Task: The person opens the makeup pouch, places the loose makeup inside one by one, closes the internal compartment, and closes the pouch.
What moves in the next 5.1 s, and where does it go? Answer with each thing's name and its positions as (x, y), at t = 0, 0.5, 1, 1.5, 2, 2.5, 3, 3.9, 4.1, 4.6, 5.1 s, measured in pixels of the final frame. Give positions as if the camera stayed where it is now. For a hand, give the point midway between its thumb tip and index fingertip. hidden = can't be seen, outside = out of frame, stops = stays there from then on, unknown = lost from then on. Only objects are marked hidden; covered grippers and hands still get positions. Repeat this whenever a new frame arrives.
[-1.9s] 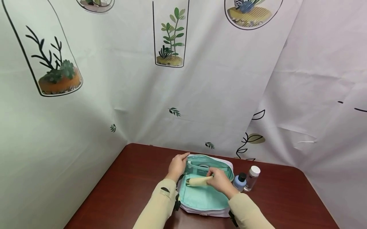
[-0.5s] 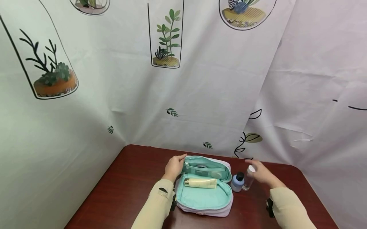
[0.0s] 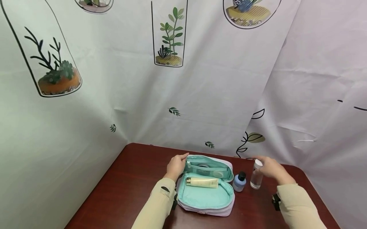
clear bottle with white cap: (257, 174) (223, 178) (196, 186) (198, 191) (199, 187) stops
blue bottle with black cap: (240, 182) (240, 182) (240, 182) (240, 182) (240, 182) (240, 182) (230, 179) (198, 197) (200, 197) (200, 197) (204, 199)
right hand: (252, 168) (225, 174) (201, 188) (203, 194) (236, 171) (241, 181) (230, 175) (206, 203) (207, 205) (208, 203) (229, 169)

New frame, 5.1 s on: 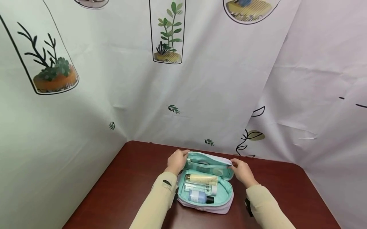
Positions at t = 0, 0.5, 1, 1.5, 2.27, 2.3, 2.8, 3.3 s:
left hand: (188, 153) (224, 175) (226, 174) (214, 171) (184, 163) (183, 163) (182, 161) (179, 165)

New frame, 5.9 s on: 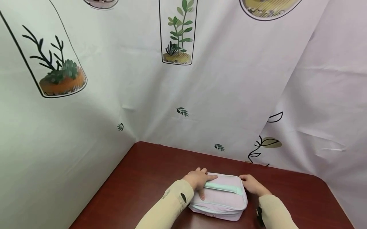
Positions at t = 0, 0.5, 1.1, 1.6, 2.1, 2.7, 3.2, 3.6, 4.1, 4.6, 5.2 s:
lilac makeup pouch with mint lining: (218, 196) (219, 195) (218, 191) (217, 189) (217, 191) (215, 191) (215, 190) (215, 189) (213, 190) stops
right hand: (236, 185) (246, 190) (249, 195) (245, 196) (237, 202) (228, 223) (234, 219) (238, 214) (244, 206) (242, 213) (235, 212)

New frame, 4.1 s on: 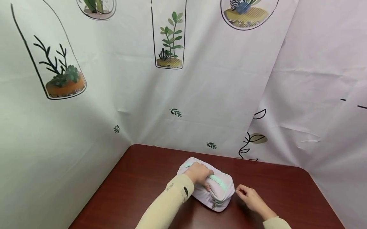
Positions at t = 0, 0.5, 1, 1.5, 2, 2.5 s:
left hand: (209, 187) (212, 181) (213, 182) (184, 171) (191, 200) (189, 167)
right hand: (235, 196) (233, 202) (227, 203) (230, 201) (225, 181) (231, 204)

